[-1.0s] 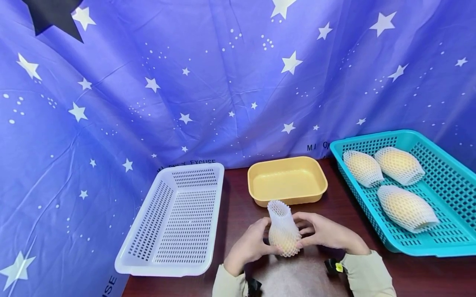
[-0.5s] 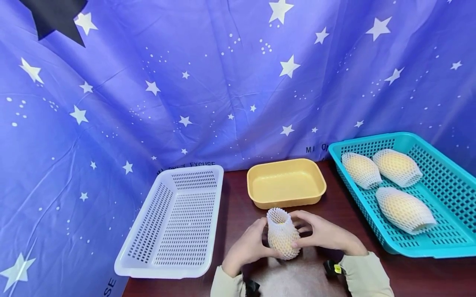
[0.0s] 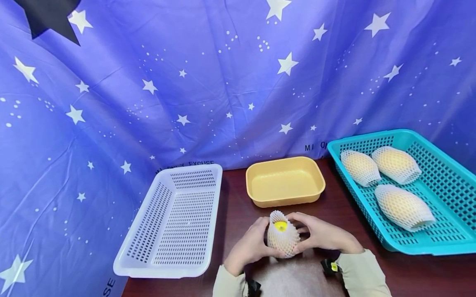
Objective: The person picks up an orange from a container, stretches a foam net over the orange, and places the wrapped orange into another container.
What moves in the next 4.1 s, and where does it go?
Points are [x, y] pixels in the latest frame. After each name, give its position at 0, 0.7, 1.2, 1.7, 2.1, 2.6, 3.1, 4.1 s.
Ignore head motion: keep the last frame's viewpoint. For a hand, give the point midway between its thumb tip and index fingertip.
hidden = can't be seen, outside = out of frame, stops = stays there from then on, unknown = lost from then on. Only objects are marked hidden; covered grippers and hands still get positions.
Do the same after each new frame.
orange in white foam net: [283, 236] [280, 231] [279, 217] [282, 215] [299, 213] [322, 209] [345, 203] [419, 188]
left hand: [286, 239] [285, 236] [280, 219] [282, 217] [299, 214] [320, 210] [341, 207] [370, 218]
right hand: [294, 235] [291, 230] [288, 215] [289, 210] [306, 207] [328, 204] [354, 195] [431, 182]

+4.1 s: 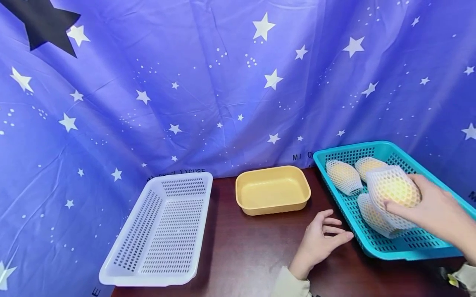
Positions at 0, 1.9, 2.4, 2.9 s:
orange in white foam net: [393, 195] hidden hidden [420, 218]

